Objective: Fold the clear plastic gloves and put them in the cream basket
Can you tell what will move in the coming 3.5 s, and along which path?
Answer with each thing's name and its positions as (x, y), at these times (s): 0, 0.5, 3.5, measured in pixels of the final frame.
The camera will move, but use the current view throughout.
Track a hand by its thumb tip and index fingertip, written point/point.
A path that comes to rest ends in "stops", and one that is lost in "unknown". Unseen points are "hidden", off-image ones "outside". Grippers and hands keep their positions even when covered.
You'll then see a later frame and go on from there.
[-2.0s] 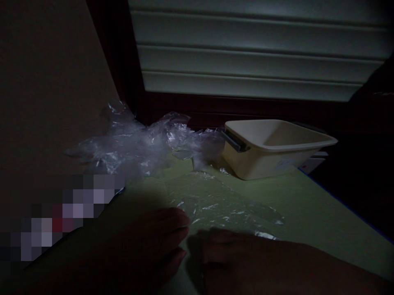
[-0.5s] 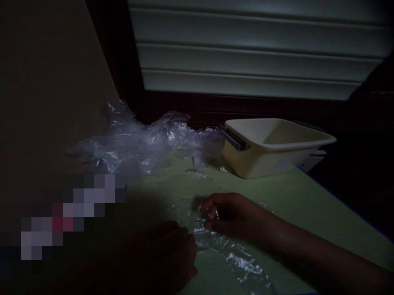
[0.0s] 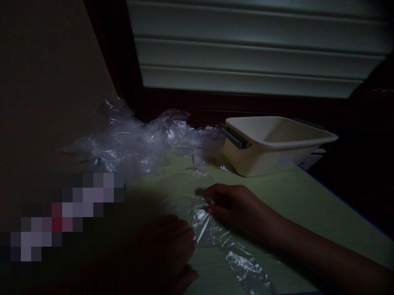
left hand: (194, 266)/(188, 260) (197, 261)/(188, 255) (210, 266)/(205, 270)
right hand: (208, 210)/(198, 199) (207, 217)/(202, 222) (209, 220)/(200, 213)

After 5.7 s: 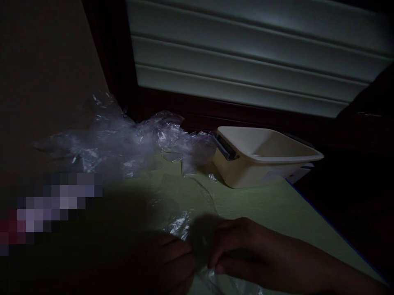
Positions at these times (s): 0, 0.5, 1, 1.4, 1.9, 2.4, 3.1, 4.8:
clear plastic glove: (194, 239) (194, 241) (189, 228) (188, 223) (190, 220) (194, 232) (196, 235) (187, 228)
right hand: (214, 272)/(210, 285) (208, 242)/(201, 240) (219, 250)/(215, 265) (200, 269)/(210, 279) (202, 276)/(204, 280) (228, 252)/(210, 267) (228, 253)/(212, 258) (203, 243)/(206, 244)

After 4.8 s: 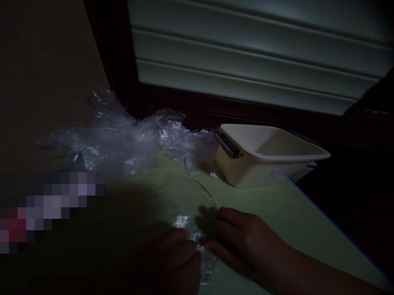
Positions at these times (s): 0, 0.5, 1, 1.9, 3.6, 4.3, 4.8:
clear plastic glove: (190, 226) (190, 230) (186, 233) (191, 236) (194, 232) (195, 232) (198, 231)
right hand: (206, 241)/(209, 243) (208, 256)/(205, 263) (213, 244)/(201, 244) (208, 192)/(206, 186) (215, 192)/(217, 191) (223, 196)/(214, 197) (221, 196)/(209, 196)

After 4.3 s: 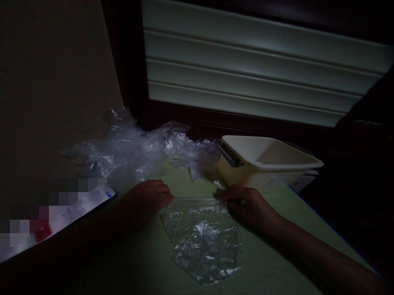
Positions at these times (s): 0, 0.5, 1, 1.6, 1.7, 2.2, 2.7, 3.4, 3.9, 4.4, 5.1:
clear plastic glove: (202, 238) (205, 237) (202, 239) (204, 233) (204, 233) (203, 232) (205, 228) (202, 230) (203, 231) (202, 226) (201, 235)
left hand: (165, 199)/(170, 206) (165, 202)/(171, 204) (165, 204)/(170, 204) (165, 203)/(170, 204) (165, 203)/(170, 204) (162, 203)/(171, 203) (161, 195)/(170, 202) (175, 204)/(173, 209) (176, 205)/(175, 203) unknown
right hand: (228, 203)/(218, 203) (225, 203)/(214, 202) (189, 206)/(179, 205) (234, 209)/(220, 204) (236, 208)/(223, 203) (218, 198)/(215, 197) (223, 196)/(222, 199) (222, 197)/(219, 188) (221, 208)/(224, 208) (221, 210)/(222, 201) (232, 216)/(226, 222)

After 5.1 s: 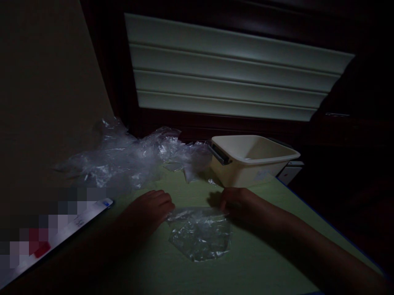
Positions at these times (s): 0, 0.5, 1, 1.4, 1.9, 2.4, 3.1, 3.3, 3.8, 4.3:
clear plastic glove: (200, 232) (194, 232) (193, 235) (190, 226) (189, 224) (199, 223) (198, 230) (194, 227) (191, 227) (190, 227)
left hand: (166, 207)/(169, 217) (166, 211)/(170, 217) (156, 221)/(173, 216) (149, 232)/(171, 226) (157, 235)/(170, 234) (156, 231)/(171, 231) (155, 226)/(165, 231) (157, 219)/(169, 202) (165, 225)/(168, 214) (164, 220)/(164, 221)
right hand: (226, 210)/(222, 217) (209, 275)/(191, 221) (212, 288)/(192, 228) (201, 246)/(189, 209) (171, 258)/(170, 220) (227, 234)/(215, 202) (212, 220)/(214, 210) (209, 213)/(217, 211) (205, 208)/(215, 208) (207, 221)/(205, 205)

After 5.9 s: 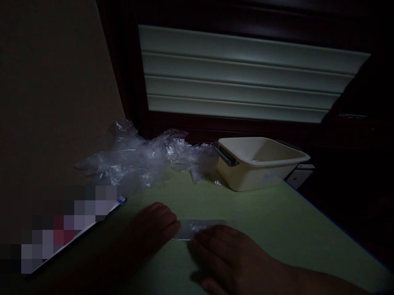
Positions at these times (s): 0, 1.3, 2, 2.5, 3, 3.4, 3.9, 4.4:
clear plastic glove: (198, 229) (206, 222) (195, 228) (178, 222) (191, 238) (197, 237) (196, 232) (195, 227)
right hand: (198, 284)/(189, 249) outside/(177, 227) (226, 257)/(217, 217) (183, 258)/(178, 237) (209, 245)/(194, 246) (211, 243)/(197, 234) (210, 241)/(204, 249) (207, 247)/(199, 244)

